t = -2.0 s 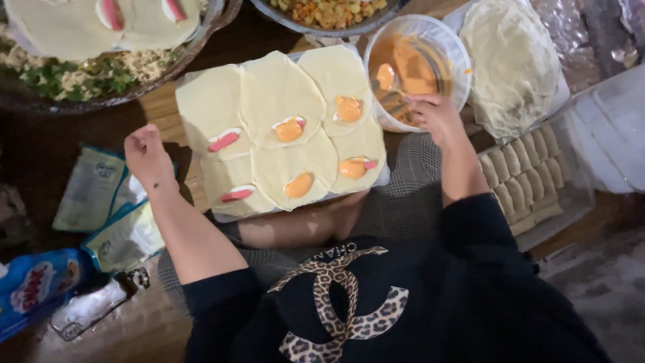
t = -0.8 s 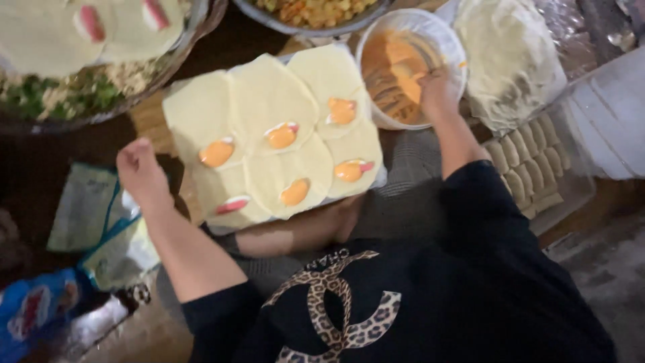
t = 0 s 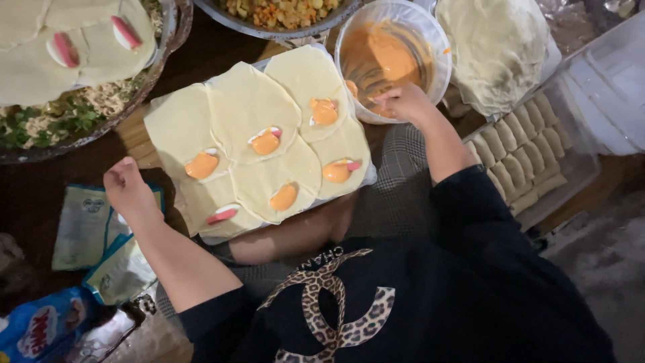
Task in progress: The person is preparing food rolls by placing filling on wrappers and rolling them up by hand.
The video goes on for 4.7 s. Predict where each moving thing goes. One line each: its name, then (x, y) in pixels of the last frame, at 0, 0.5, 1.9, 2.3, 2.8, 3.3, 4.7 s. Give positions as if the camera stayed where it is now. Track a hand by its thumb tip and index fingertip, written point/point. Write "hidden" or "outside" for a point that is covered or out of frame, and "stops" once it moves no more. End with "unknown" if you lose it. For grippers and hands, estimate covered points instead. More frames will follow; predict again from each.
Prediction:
metal spoon: (361, 95) (316, 116) (369, 108) (391, 103) (378, 112) (209, 164) (238, 169)
left hand: (124, 162)/(131, 166) (127, 166)/(126, 166) (118, 168)/(124, 175) (119, 171)/(124, 176) (122, 165)/(125, 172) (115, 169)/(119, 167) (109, 169)/(115, 166)
right hand: (386, 107)/(376, 105) (348, 132)/(340, 122) (394, 114)/(383, 111) (406, 111)/(401, 117) (409, 118)/(402, 111) (240, 165)/(231, 161) (270, 174)/(262, 170)

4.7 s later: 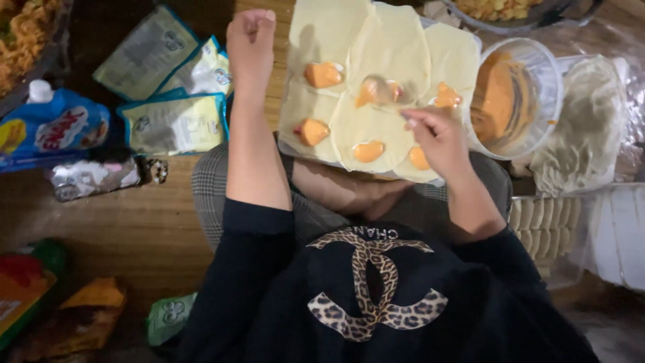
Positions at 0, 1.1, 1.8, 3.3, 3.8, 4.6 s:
metal spoon: (384, 98) (421, 89) (480, 100) (485, 123) stops
pale roll wrapper with filling: (391, 57) (391, 57) (391, 57) (387, 50) (384, 46) (385, 45)
left hand: (266, 15)/(267, 17) (276, 17)/(274, 19) (311, 25)/(300, 12) (369, 85)/(361, 84) (356, 54)/(354, 61) (346, 75)/(343, 78)
right hand: (412, 120)/(404, 113) (444, 113)/(438, 102) (495, 129)/(490, 116) (411, 97)/(421, 99) (419, 66)/(410, 64) (378, 79)/(384, 86)

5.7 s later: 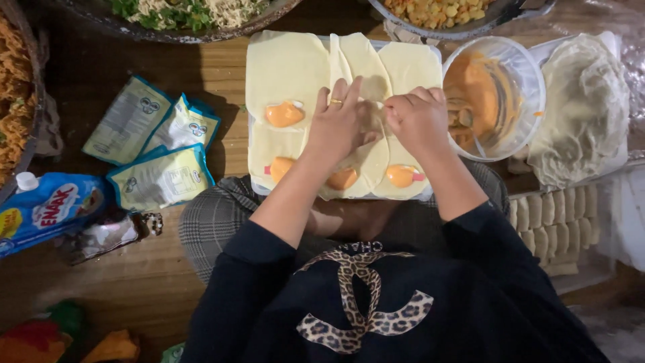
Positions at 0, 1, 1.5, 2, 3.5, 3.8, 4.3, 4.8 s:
pale roll wrapper with filling: (360, 77) (352, 78) (356, 78) (363, 81) (357, 72) (361, 63) (364, 69) (361, 72)
left hand: (376, 138)/(365, 107) (345, 121)/(343, 105) (334, 111)/(339, 94) (350, 117)/(348, 100) (335, 80)/(339, 75) (344, 66)/(352, 73) (340, 73)/(359, 69) (346, 87)/(356, 73)
right hand: (391, 107)/(389, 105) (360, 115)/(363, 98) (362, 114)/(366, 95) (381, 97)/(384, 96) (376, 86)/(378, 74) (379, 67)/(373, 67) (377, 94)/(374, 71) (380, 97)/(382, 88)

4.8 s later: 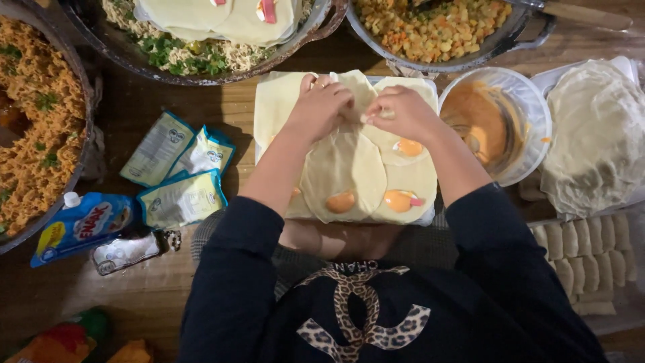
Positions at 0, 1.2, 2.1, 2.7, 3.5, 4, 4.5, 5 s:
pale roll wrapper with filling: (354, 103) (355, 101) (354, 106) (357, 96) (366, 60) (382, 149) (423, 208) (452, 217)
left hand: (340, 116)/(349, 104) (366, 143)/(368, 118) (335, 131)/(336, 114) (342, 109)/(347, 94) (351, 70)/(355, 50) (332, 115)/(399, 114) (349, 178)/(420, 157) (385, 194)/(467, 173)
right hand: (370, 125)/(372, 117) (383, 84)/(371, 86) (366, 133)/(364, 113) (368, 116)/(365, 93) (375, 65)/(377, 42) (397, 214)/(412, 125) (437, 307)/(467, 214) (431, 291)/(483, 209)

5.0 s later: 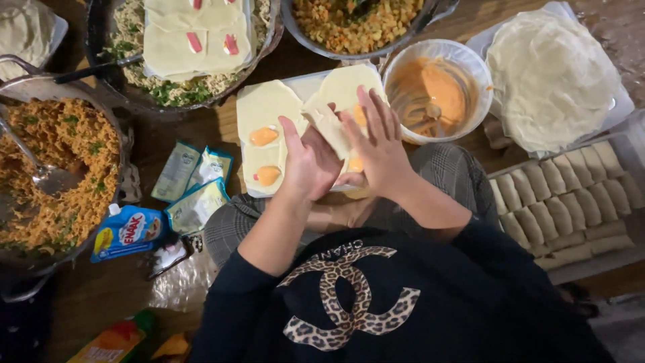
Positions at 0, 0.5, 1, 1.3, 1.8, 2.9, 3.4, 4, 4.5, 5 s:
pale roll wrapper with filling: (329, 128) (459, 142) (604, 244) (555, 253) hidden hidden hidden hidden hidden hidden
pale roll wrapper with filling: (316, 157) (316, 157) (316, 157) (316, 157) (316, 157) (307, 150) (299, 149) stops
left hand: (274, 119)/(337, 99) (412, 182)/(430, 191) (350, 179)/(361, 178) (345, 171)/(354, 170) (272, 166)/(267, 160) (286, 170)/(284, 170) (266, 173)/(264, 176) (271, 190)/(271, 194) (262, 177)/(264, 183) (270, 177)/(272, 183)
right hand: (333, 187)/(342, 115) (482, 137)/(455, 131) (615, 239)/(607, 241) (560, 251)/(556, 250) (543, 194)/(567, 194) (314, 161)/(315, 159) (291, 178)/(287, 174) (288, 177)/(281, 173) (290, 181)/(288, 177) (296, 180)/(287, 176)

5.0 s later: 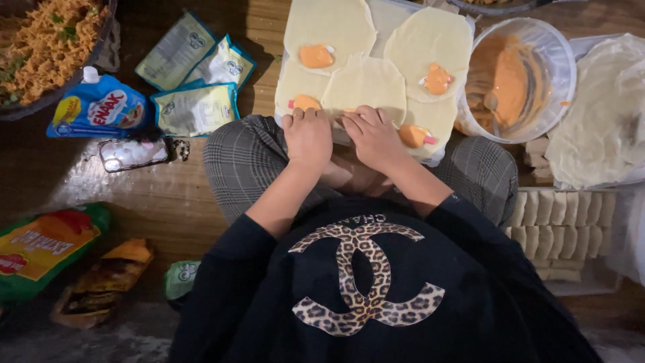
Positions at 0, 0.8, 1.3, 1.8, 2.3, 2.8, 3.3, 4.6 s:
pale roll wrapper with filling: (363, 91) (377, 94) (369, 94) (369, 94) (367, 91) (359, 86) (360, 93) (369, 80)
left hand: (322, 114)/(320, 121) (380, 152)/(377, 124) (355, 119)/(355, 113) (357, 127)/(354, 117) (349, 110)/(352, 102) (344, 118)/(346, 101) (350, 122)/(344, 107) (350, 81)/(349, 75)
right hand: (354, 129)/(344, 120) (403, 109)/(407, 106) (369, 106)/(373, 105) (370, 127)/(373, 114) (376, 115)/(380, 105) (363, 98)/(369, 95) (368, 95)/(369, 90) (385, 91)/(387, 82)

